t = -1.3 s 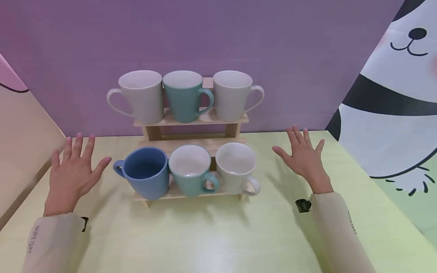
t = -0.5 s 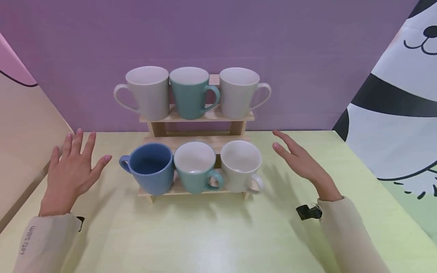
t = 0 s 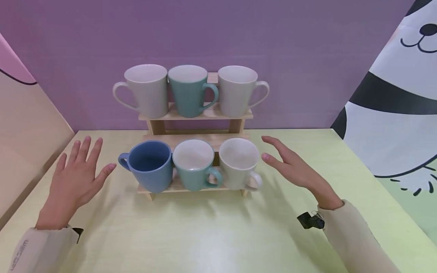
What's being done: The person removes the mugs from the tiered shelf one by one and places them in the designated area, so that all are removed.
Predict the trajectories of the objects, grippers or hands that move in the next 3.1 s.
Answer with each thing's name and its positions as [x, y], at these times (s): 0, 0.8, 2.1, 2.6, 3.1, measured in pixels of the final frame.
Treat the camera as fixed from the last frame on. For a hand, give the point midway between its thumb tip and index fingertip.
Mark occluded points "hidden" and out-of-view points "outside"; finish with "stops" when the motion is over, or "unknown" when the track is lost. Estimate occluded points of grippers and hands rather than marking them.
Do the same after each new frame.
left hand: [120, 150] [134, 172] [155, 182] stops
right hand: [269, 146] [256, 155] [247, 155] stops

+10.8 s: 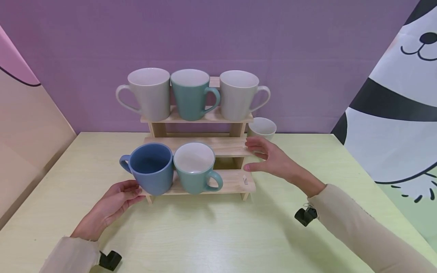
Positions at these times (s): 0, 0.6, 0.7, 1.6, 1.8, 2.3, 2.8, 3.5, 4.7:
teal mug with white interior: [195, 168] [195, 168] [195, 168] [195, 168] [195, 168] [195, 168] [194, 168] [195, 168] [214, 168]
right hand: [253, 153] [247, 156] [245, 156] [219, 156] [213, 157] [208, 157] [205, 158] [205, 158] [224, 159]

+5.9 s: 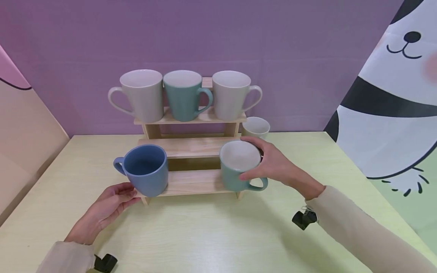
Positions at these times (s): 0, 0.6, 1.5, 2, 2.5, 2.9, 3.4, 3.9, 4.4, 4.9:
teal mug with white interior: [240, 165] [257, 163] [274, 161] [272, 160] [266, 161] stops
right hand: [248, 157] [264, 153] [280, 152] [279, 151] [274, 152] [273, 153] [273, 153] [273, 153] [275, 148] [273, 139]

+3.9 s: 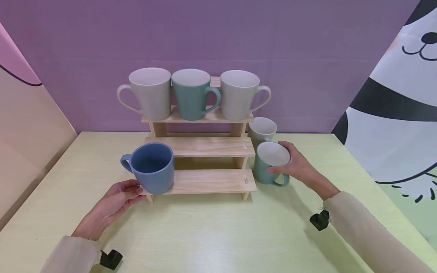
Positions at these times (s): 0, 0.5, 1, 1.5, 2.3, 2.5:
right hand: [280, 155] [282, 150] [281, 140] unknown

